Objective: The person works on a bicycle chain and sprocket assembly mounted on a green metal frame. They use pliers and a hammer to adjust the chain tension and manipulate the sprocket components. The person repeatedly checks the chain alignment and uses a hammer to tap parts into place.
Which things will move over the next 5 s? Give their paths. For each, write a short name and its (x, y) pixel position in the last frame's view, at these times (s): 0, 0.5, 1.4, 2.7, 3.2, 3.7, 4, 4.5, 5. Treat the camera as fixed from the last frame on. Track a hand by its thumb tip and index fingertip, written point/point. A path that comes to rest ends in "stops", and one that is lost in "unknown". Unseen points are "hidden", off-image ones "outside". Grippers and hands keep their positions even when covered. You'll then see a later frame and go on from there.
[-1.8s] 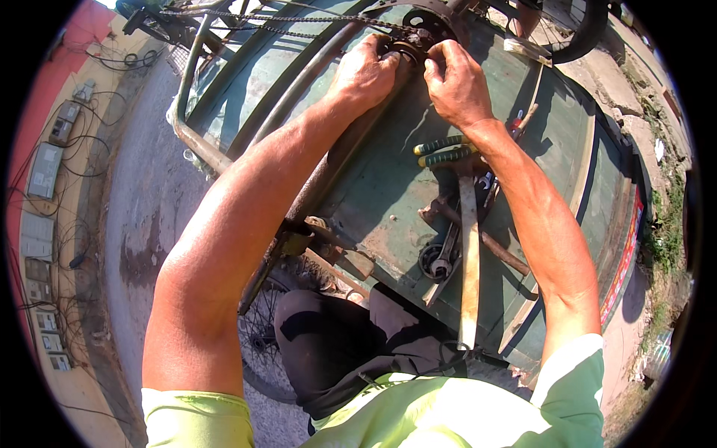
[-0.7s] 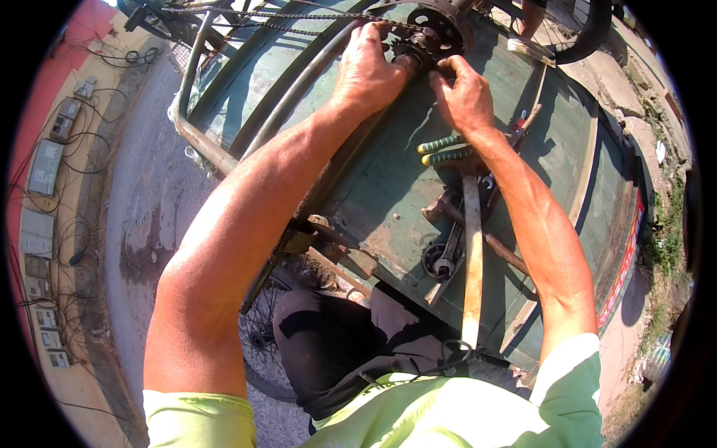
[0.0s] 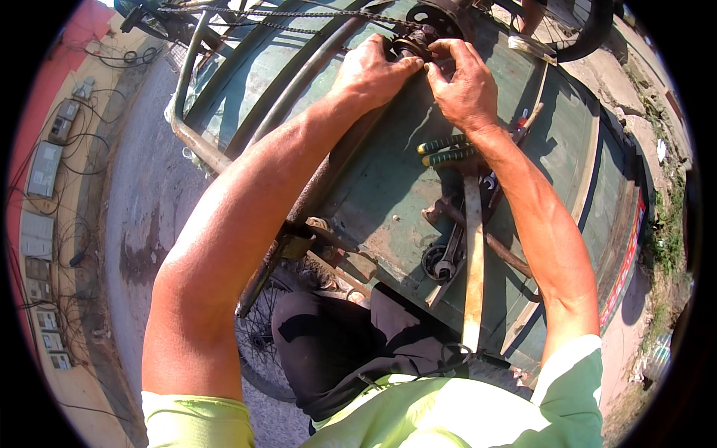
small metal axle sprocket: (410, 49) (412, 48) (410, 48) (406, 48) (406, 49) (392, 54) (385, 56) (390, 56) (383, 60)
left hand: (419, 62)/(381, 52) (418, 63)/(383, 41) (412, 63)/(381, 41) (409, 60)/(389, 33) (420, 61)/(372, 39) (406, 71)/(372, 36) (403, 70)/(362, 34) (412, 70)/(371, 39) (398, 79)/(369, 39)
right hand: (428, 62)/(433, 49) (432, 71)/(437, 58) (435, 71)/(441, 61) (428, 66)/(430, 47) (561, 121)/(567, 109) (589, 190)/(601, 186) stops

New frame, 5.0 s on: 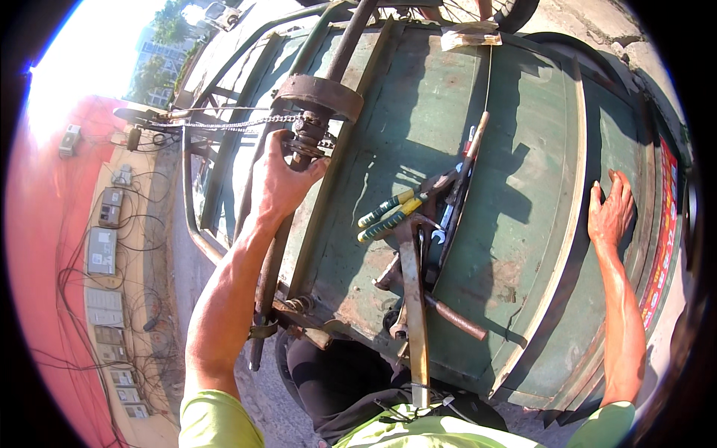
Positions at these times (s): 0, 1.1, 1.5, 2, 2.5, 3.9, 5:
left hand: (324, 160)/(290, 132) (292, 141)/(296, 134) (296, 152)/(304, 133) (285, 152)/(294, 132) (280, 151)/(288, 130) (320, 156)/(285, 139) (326, 159)/(284, 133)

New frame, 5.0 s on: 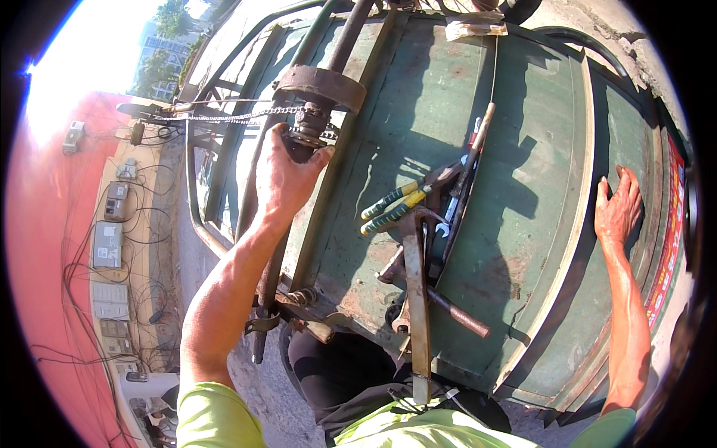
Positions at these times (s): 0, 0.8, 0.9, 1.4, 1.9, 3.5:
left hand: (328, 151)/(285, 125) (316, 150)/(281, 126) (301, 152)/(278, 135) (322, 152)/(290, 127) (313, 155)/(280, 122) (314, 153)/(284, 121)

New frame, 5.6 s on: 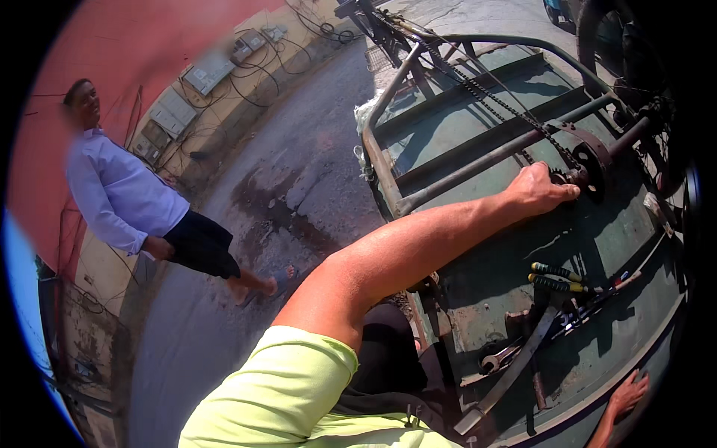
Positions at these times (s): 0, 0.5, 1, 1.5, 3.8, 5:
small metal axle sprocket: (562, 181) (548, 181) (549, 185) (543, 176) (561, 185) (561, 185)
long steel rod: (605, 297) (605, 297) (605, 297) (605, 297) (605, 297) (592, 305)
left hand: (572, 194)/(543, 185) (561, 198)/(539, 176) (561, 207)/(538, 162) (553, 194)/(529, 149) (489, 366)/(497, 353) (501, 369)/(510, 353)

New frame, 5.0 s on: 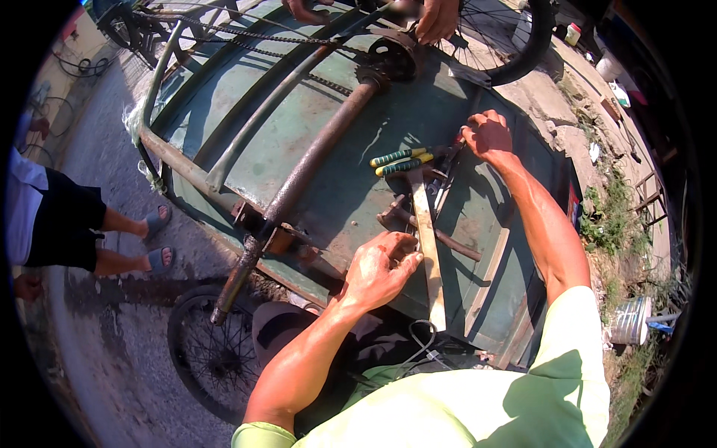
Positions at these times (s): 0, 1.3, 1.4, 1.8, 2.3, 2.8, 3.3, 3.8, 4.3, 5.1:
red-handled screwdriver: (450, 160) (474, 110) (477, 116) (495, 147) (538, 161) (513, 179) (500, 215) (505, 212) (512, 212) (530, 256)
long steel rod: (451, 162) (497, 211) stops
right hand: (464, 131)/(472, 124) (482, 67)/(479, 68) (483, 85)/(480, 85) (490, 141)/(487, 141) (515, 161)/(517, 168) (503, 187)/(509, 189) (492, 222)/(499, 220) (493, 224)/(499, 225) (499, 221)/(503, 222) (524, 254)/(525, 263)

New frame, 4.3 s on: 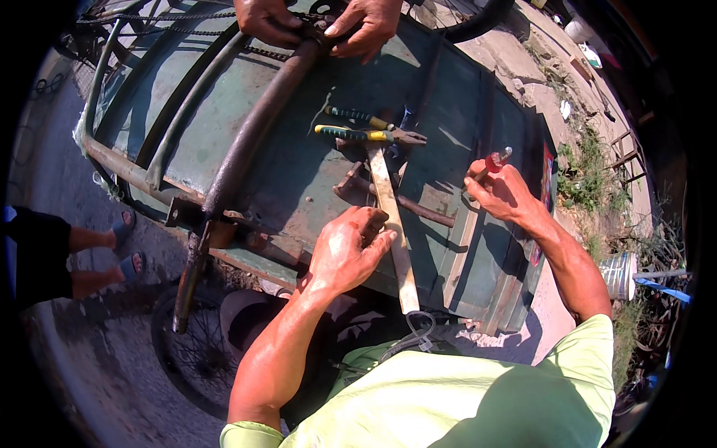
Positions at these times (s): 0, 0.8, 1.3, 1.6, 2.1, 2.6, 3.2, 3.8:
red-handled screwdriver: (485, 171) (507, 215) (518, 227) stops
left hand: (391, 233)/(382, 216) (395, 233)/(382, 217) (395, 225)/(383, 209) (391, 221)/(379, 204) (394, 221)/(382, 201) (395, 222)/(383, 205) (395, 223)/(383, 204) (389, 220)/(375, 201)
right hand: (471, 182)/(476, 182) (500, 214)/(502, 223) (471, 133)/(473, 124) (349, 55)/(338, 35) (341, 48)/(330, 29) (352, 62)/(337, 31) (349, 70)/(338, 27) (436, 93)/(443, 82)

